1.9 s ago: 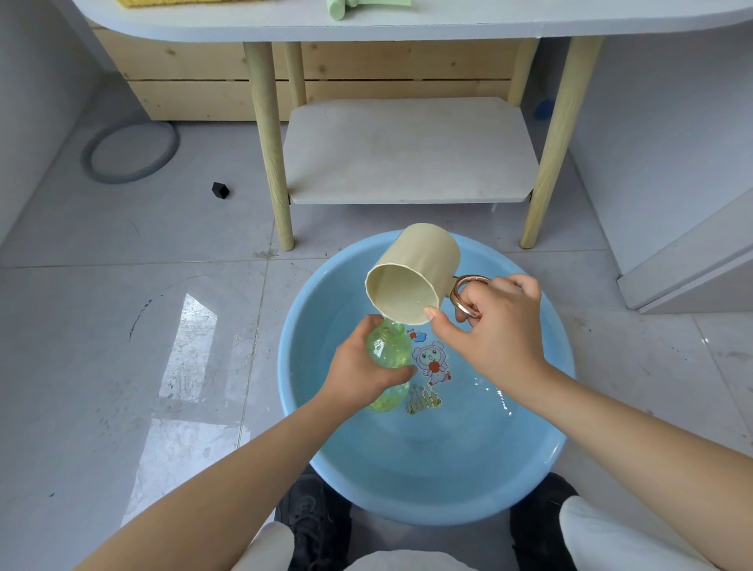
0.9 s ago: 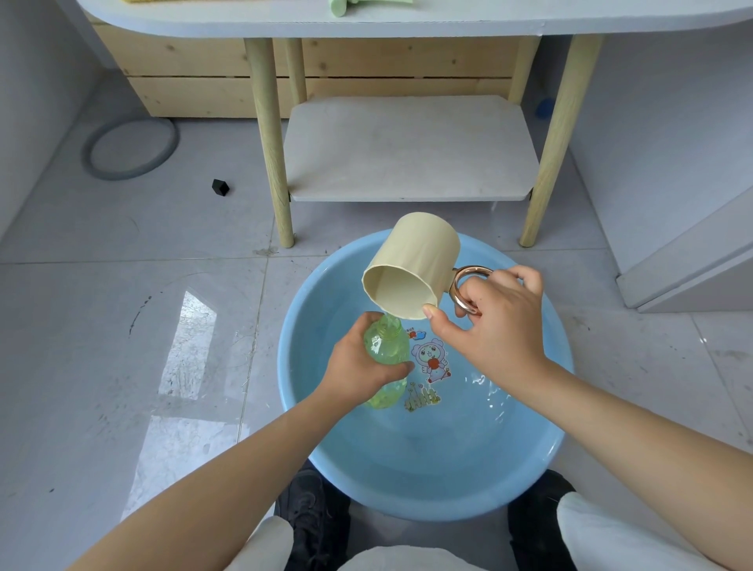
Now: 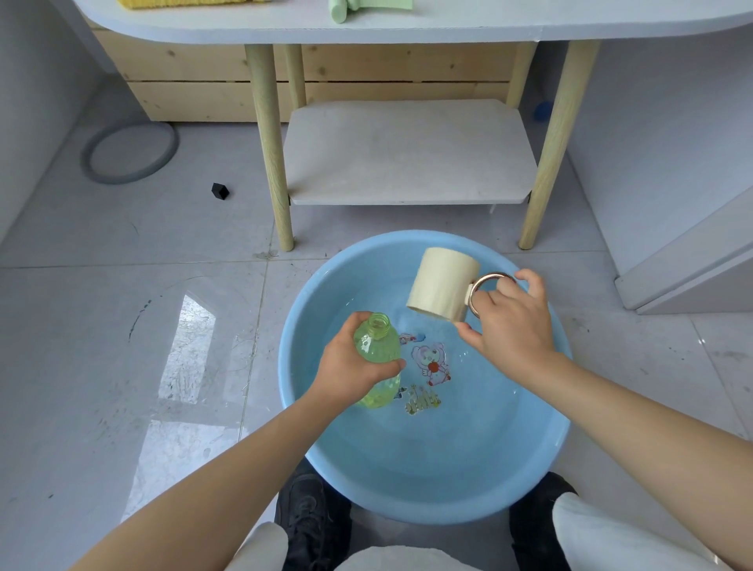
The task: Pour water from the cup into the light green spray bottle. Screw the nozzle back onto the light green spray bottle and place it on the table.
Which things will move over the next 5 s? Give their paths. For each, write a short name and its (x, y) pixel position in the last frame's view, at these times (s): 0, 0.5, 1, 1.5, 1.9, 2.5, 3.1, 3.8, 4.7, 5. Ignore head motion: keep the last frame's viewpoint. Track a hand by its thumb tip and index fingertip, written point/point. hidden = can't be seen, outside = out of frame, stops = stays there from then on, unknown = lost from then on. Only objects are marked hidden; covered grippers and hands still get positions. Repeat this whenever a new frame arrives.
cream cup with ring handle: (444, 284) (451, 289) (462, 223) outside outside outside stops
light green spray bottle: (378, 359) (377, 352) (380, 278) (419, 29) (442, 24) outside outside (508, 9) (538, 122) (543, 132)
gray and pale green spray nozzle: (345, 6) (345, 6) (345, 6) (345, 6) (345, 6) (345, 6) (345, 6) (351, 9) outside outside
left hand: (405, 360)/(379, 317) (404, 353)/(374, 307) (422, 273)/(385, 216) outside outside outside outside outside outside outside
right hand: (468, 323)/(491, 313) (456, 299)/(496, 320) (491, 196)/(554, 233) outside outside outside (437, 24)/outside (455, 54)/outside (497, 166)/(552, 88) (503, 174)/(562, 97)

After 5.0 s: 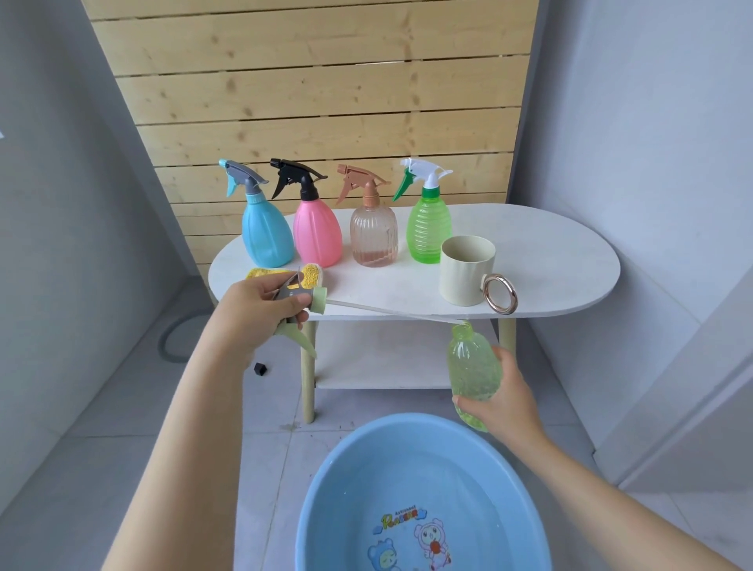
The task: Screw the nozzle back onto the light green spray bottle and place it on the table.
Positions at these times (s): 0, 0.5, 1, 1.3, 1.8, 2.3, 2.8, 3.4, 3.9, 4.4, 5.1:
light green spray bottle: (474, 373) (470, 371) (461, 383) (463, 385) (449, 392) (431, 385) (421, 402) (417, 399) (416, 398) (416, 407) (422, 405)
gray and pale green spray nozzle: (293, 298) (299, 303) (307, 286) (310, 286) (368, 284) (417, 315) (406, 320) (397, 319) (406, 314) (422, 312) (420, 329)
left hand: (305, 296)/(301, 274) (311, 303)/(308, 276) (319, 289)/(322, 250) (322, 289)/(326, 253) (363, 285)/(387, 245) (410, 315)/(428, 295) (439, 337)/(428, 305) (429, 306)/(431, 318) (418, 300)/(404, 245) (409, 321)/(444, 286) (444, 297)/(434, 341)
right hand: (453, 399)/(483, 352) (449, 396)/(479, 350) (442, 411)/(468, 360) (445, 413)/(469, 363) (433, 419)/(455, 368) (411, 414)/(435, 360) (401, 431)/(419, 370) (399, 430)/(413, 365) (398, 431)/(415, 364) (398, 441)/(410, 374) (401, 433)/(421, 368)

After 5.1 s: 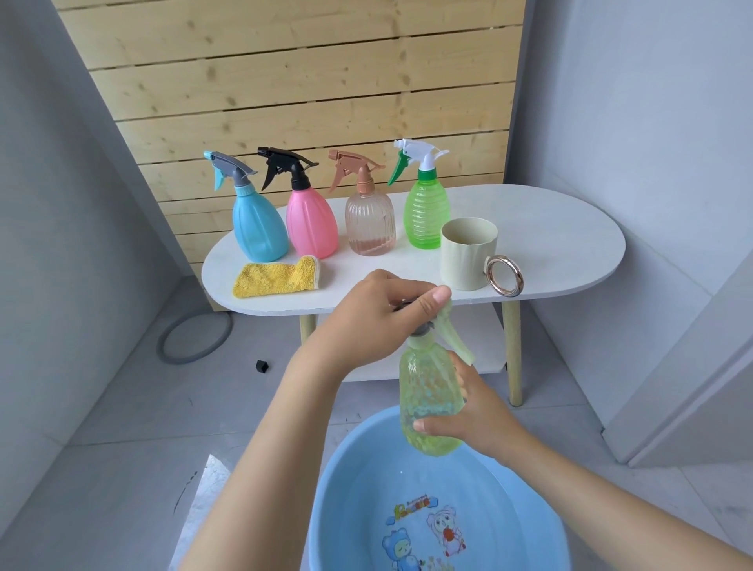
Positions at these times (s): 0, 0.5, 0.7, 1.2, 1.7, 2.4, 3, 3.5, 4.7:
light green spray bottle: (431, 396) (433, 385) (433, 387) (425, 402) (430, 393) (430, 393) (428, 392) (431, 390) (377, 244)
gray and pale green spray nozzle: (426, 317) (416, 300) (413, 304) (403, 315) (412, 309) (434, 302) (432, 314) (417, 306) (386, 154)
left hand: (451, 282)/(442, 329) (417, 302)/(433, 269) (425, 306)/(440, 280) (404, 327)/(429, 298) (456, 315)/(426, 315) (410, 309)/(440, 284) (461, 303)/(452, 320) (432, 321)/(442, 291) (409, 147)/(404, 148)
right hand: (411, 425)/(428, 357) (415, 417)/(430, 350) (416, 418)/(428, 351) (411, 436)/(416, 364) (416, 424)/(423, 357) (418, 427)/(423, 359) (411, 422)/(420, 354) (420, 422)/(425, 354) (356, 255)/(391, 204)

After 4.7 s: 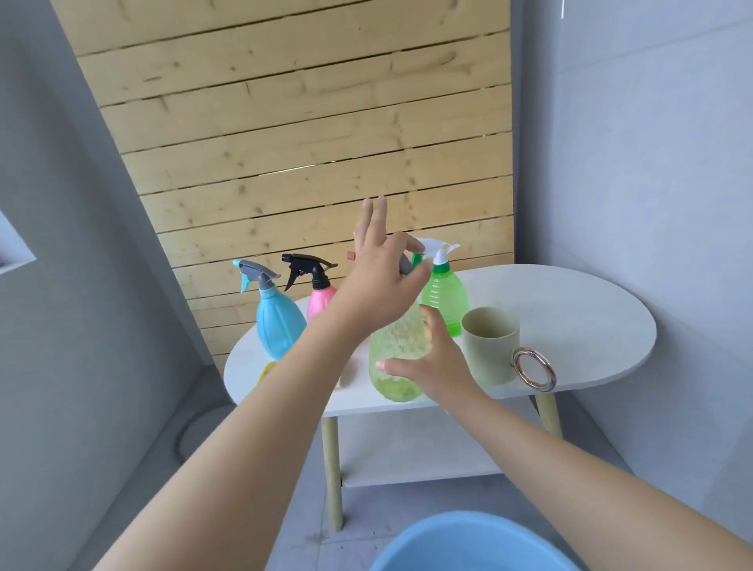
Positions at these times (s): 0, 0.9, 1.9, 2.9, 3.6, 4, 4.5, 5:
light green spray bottle: (399, 345) (399, 343) (402, 343) (402, 346) (405, 347) (401, 343) (470, 248) (503, 282)
gray and pale green spray nozzle: (402, 264) (395, 266) (393, 275) (384, 282) (376, 278) (374, 268) (446, 161) (486, 221)
left hand: (424, 257)/(419, 257) (385, 278)/(383, 260) (406, 306)/(383, 294) (420, 334)/(387, 293) (425, 335)/(386, 294) (422, 354)/(383, 322) (494, 252)/(439, 229) (504, 272)/(480, 270)
right hand: (379, 359)/(410, 304) (416, 312)/(428, 296) (386, 262)/(390, 266) (375, 272)/(374, 272) (338, 265)/(381, 258) (374, 283)/(377, 274) (441, 165)/(444, 162) (487, 224)/(486, 219)

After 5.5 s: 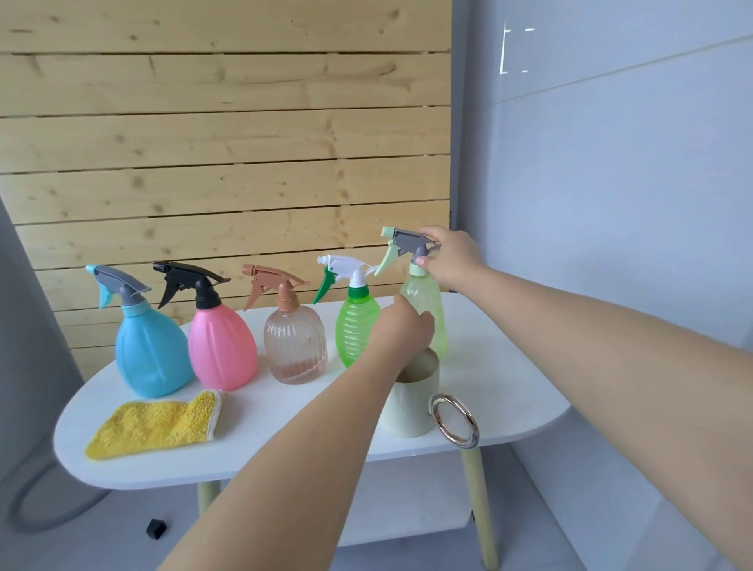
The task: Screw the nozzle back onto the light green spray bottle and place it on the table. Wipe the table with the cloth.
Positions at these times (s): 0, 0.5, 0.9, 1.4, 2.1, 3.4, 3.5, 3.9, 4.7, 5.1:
cream cup with ring handle: (411, 397) (411, 397) (411, 397) (411, 397) (411, 397) (407, 390) (405, 389) (445, 389) (559, 365) (495, 375)
gray and pale green spray nozzle: (407, 243) (422, 239) stops
yellow cloth: (155, 425) (155, 425) (155, 425) (155, 425) (152, 456) (285, 418) (289, 416) (323, 404) (488, 403) (415, 419)
left hand: (421, 310)/(402, 305) (439, 310)/(406, 291) (412, 312)/(398, 319) (256, 406)/(255, 388) (203, 471)/(202, 424) (320, 429)/(324, 400) (316, 431)/(319, 395) (373, 413)/(349, 380) (523, 440)/(507, 394) (426, 456)/(438, 405)
right hand: (415, 256)/(415, 229) (433, 270)/(447, 226) (425, 278)/(431, 247) (304, 405)/(303, 387) (286, 439)/(282, 425) (427, 373)/(444, 389) (425, 377)/(447, 396) (476, 371)/(498, 392) (593, 355)/(614, 371) (523, 365)/(544, 383)

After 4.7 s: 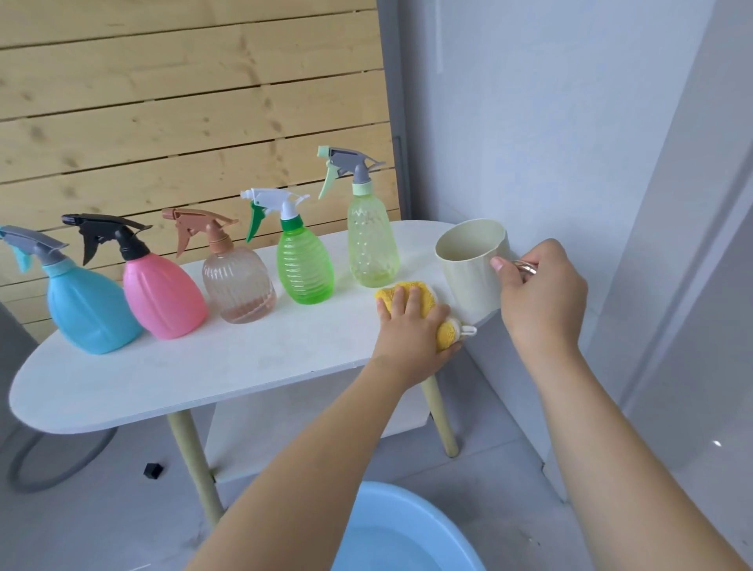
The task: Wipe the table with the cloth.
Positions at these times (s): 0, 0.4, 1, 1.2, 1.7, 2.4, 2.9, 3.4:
cream cup with ring handle: (475, 266) (418, 283) (346, 311) (356, 310) (421, 291) (391, 296) (355, 301) (344, 303)
yellow cloth: (421, 312) (357, 334) (236, 357) (239, 357) (334, 335) (320, 334) (211, 355) (99, 380)
left hand: (456, 340)/(443, 303) (371, 366)/(379, 321) (269, 387)/(265, 349) (272, 384)/(273, 352) (373, 362)/(362, 327) (357, 363)/(346, 327) (256, 368)/(241, 347) (160, 349)/(107, 356)
right hand: (502, 251)/(521, 264) (442, 270)/(461, 283) (371, 299)/(386, 314) (382, 299)/(398, 314) (448, 284)/(462, 299) (420, 287)/(430, 304) (368, 302)/(388, 280) (275, 360)/(279, 336)

